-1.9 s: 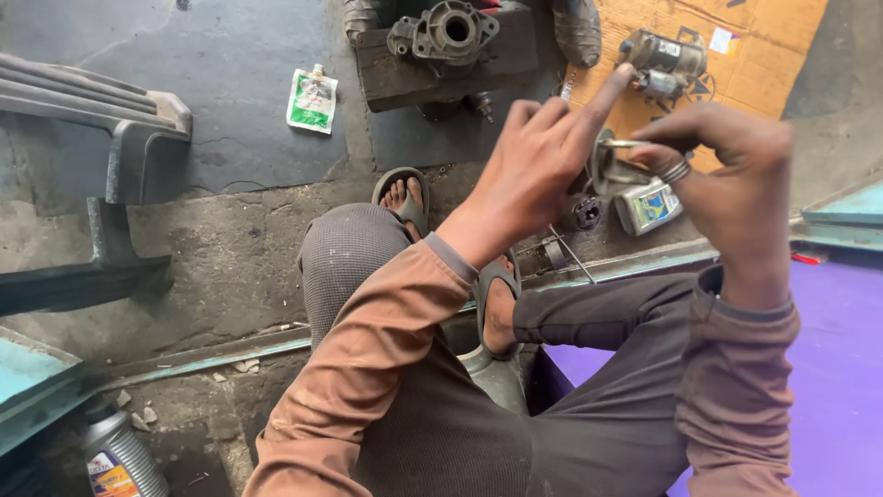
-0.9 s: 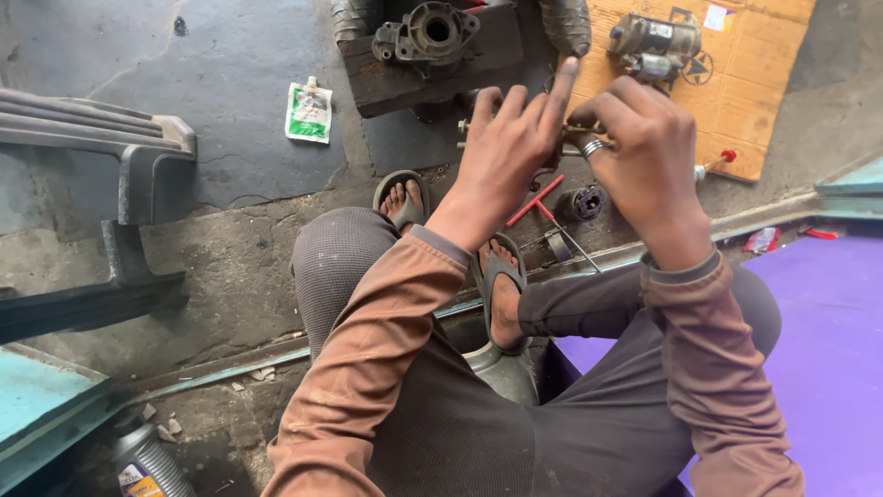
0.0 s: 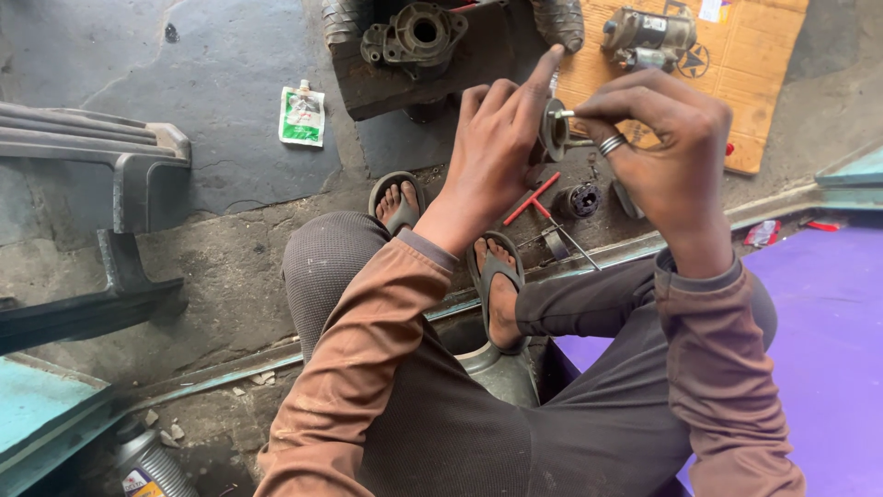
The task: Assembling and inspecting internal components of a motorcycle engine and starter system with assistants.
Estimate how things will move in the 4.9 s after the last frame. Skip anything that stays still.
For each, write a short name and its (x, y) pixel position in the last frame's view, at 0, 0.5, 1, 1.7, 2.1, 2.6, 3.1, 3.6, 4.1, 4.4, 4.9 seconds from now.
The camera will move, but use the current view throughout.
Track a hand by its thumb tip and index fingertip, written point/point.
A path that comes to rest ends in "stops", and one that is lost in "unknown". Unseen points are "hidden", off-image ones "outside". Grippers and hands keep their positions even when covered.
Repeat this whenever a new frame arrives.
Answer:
cylindrical metal starter solenoid with two long bolts: (548, 131) (547, 132) (548, 132) (549, 133) (550, 132) (548, 132) (549, 133) (549, 134) (549, 131) (545, 127) (536, 101)
left hand: (533, 161)/(552, 45) (540, 160)/(552, 46) (532, 140)/(552, 45) (529, 141)/(553, 45) (537, 155)/(554, 46) (529, 145)/(550, 46) (528, 142)/(550, 49) (546, 161)/(552, 52) (530, 152)/(552, 56) (521, 124)/(547, 49) (579, 127)/(522, 28)
right hand: (591, 121)/(589, 107) (589, 122)/(584, 103) (596, 117)/(592, 104) (591, 118)/(583, 108) (585, 118)/(588, 103) (578, 112)/(589, 104) (581, 115)/(592, 107) (575, 113)/(591, 111) (564, 121)/(563, 103) (557, 115)/(564, 101) (569, 121)/(572, 62)

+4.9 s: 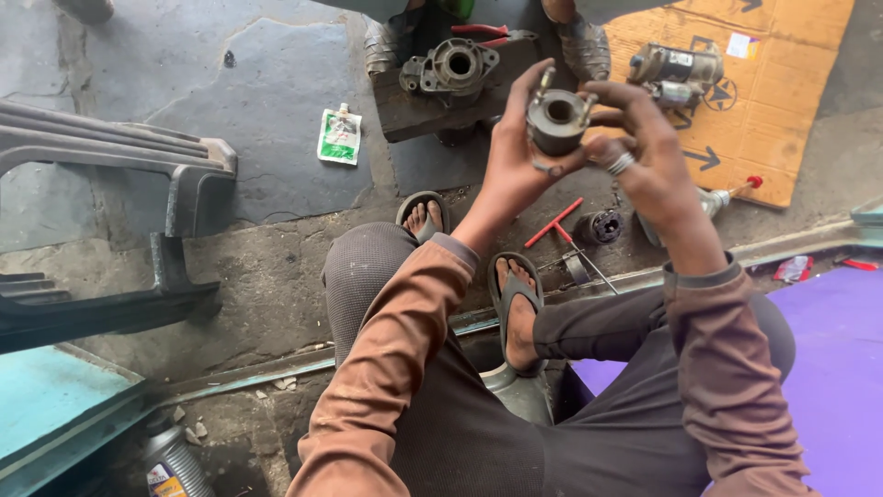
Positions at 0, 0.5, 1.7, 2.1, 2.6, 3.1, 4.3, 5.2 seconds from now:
cylindrical metal starter solenoid with two long bolts: (557, 123) (576, 133) (581, 142) (579, 141) (576, 145) (575, 147) (585, 142) (591, 146)
left hand: (597, 148)/(546, 57) (588, 163)/(570, 63) (571, 178)/(584, 76) (567, 176)/(581, 74) (569, 176)/(583, 74) (572, 174)/(584, 75) (580, 176)/(582, 70) (586, 173)/(582, 118)
right hand: (587, 142)/(592, 88) (588, 119)/(593, 90) (592, 117)/(597, 110) (590, 119)/(598, 111) (583, 129)/(588, 113) (568, 128)/(603, 121) (587, 129)/(600, 112) (599, 130)/(606, 123)

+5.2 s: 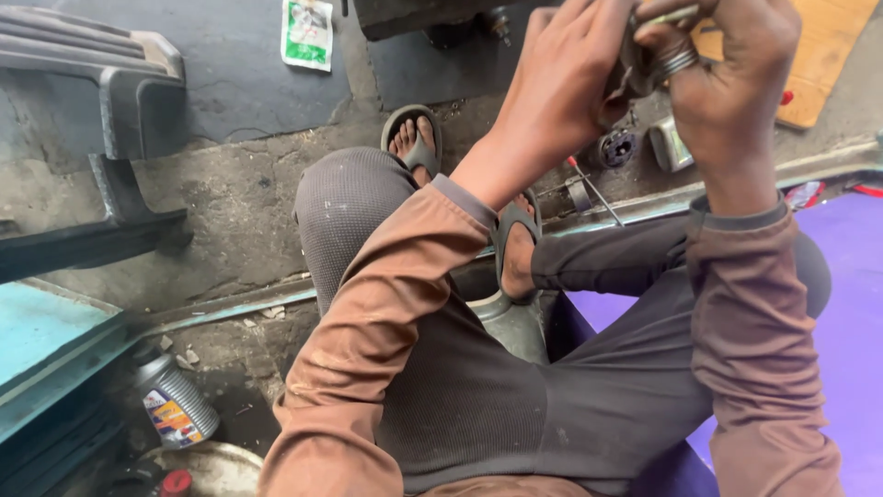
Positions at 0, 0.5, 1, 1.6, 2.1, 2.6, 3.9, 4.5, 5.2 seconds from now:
cylindrical metal starter solenoid with two long bolts: (632, 58) (630, 63) (626, 39) outside outside (635, 32) (632, 116) (623, 74) (587, 40)
left hand: (618, 95)/(626, 18) (610, 91)/(612, 50) unknown
right hand: (647, 35)/(656, 25) (669, 44)/(683, 32) (729, 19)/(726, 36) outside outside outside (694, 68)/(646, 51) (725, 8)/outside (623, 41)/(639, 24)

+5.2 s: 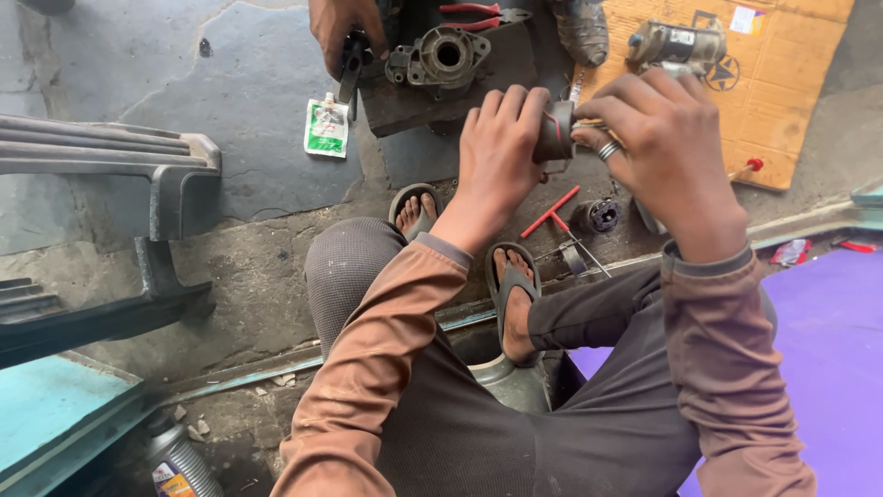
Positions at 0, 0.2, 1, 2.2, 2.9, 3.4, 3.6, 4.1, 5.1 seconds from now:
left hand: (531, 157)/(543, 98) (516, 144)/(542, 99) (526, 144)/(540, 97) (557, 144)/(548, 87) (562, 144)/(551, 87) (559, 145)/(552, 86) (558, 145)/(554, 87) (555, 140)/(554, 86) (565, 148)/(561, 87)
right hand: (580, 133)/(592, 120) (583, 140)/(592, 129) (584, 128)/(592, 123) (591, 115)/(586, 101) (589, 113)/(589, 101) (578, 110)/(593, 104) (578, 111)/(594, 106) (579, 104)/(599, 109) (590, 118)/(602, 108)

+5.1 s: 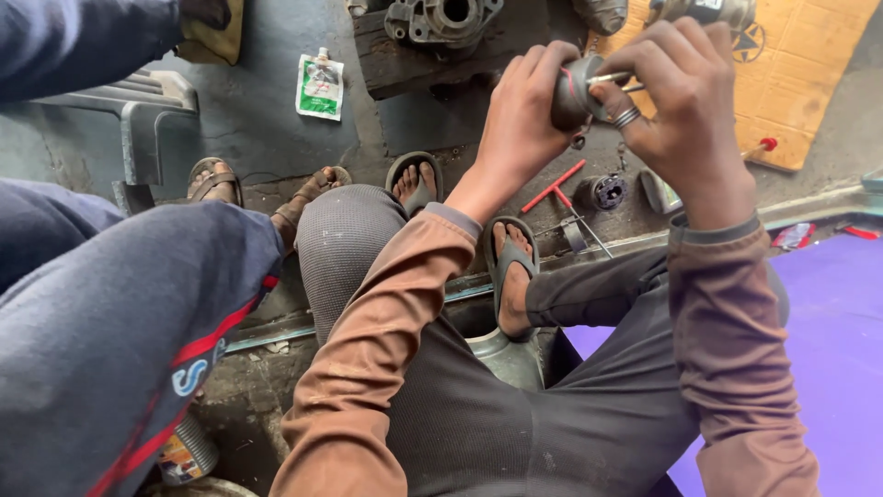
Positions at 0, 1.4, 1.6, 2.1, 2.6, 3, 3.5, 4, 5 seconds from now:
cylindrical metal starter solenoid with two long bolts: (577, 94) (577, 85) (572, 85) (577, 86) (574, 93) (579, 100) (591, 124) (597, 120) (550, 165)
left hand: (578, 125)/(578, 58) (559, 105)/(569, 43) (561, 112)/(566, 44) (547, 97)/(566, 37) (582, 122)/(569, 53) (599, 130)/(581, 59) (624, 160)/(598, 86) (623, 153)/(600, 86) (542, 231)/(545, 218)
right hand: (608, 93)/(621, 82) (596, 85)/(616, 79) (594, 84)/(608, 76) (610, 85)/(612, 89) (682, 50)/(644, 53) (585, 103)/(599, 68) (585, 109)/(593, 100) (592, 95)/(606, 76) (549, 147)/(564, 140)

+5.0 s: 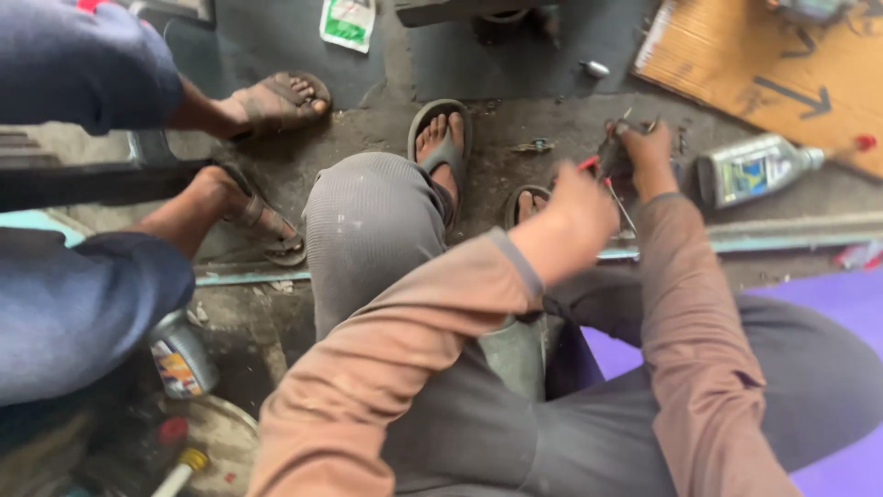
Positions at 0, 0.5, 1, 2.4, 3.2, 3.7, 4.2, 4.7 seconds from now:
cylindrical metal starter solenoid with two long bolts: (617, 148) (578, 155) (586, 189) hidden hidden hidden hidden hidden
left hand: (595, 232)/(601, 216) (589, 238)/(608, 191) (607, 230)/(620, 197) (599, 216)/(600, 188) (590, 214)/(598, 191) (591, 216)/(597, 192) (594, 217)/(595, 195) (605, 205)/(607, 183)
right hand: (620, 127)/(640, 121) (574, 133)/(611, 130) (586, 169)/(602, 159) (571, 178)/(554, 156) (563, 182)/(558, 163) (563, 179)/(558, 159) (563, 176)/(556, 157) (558, 175)/(551, 153)

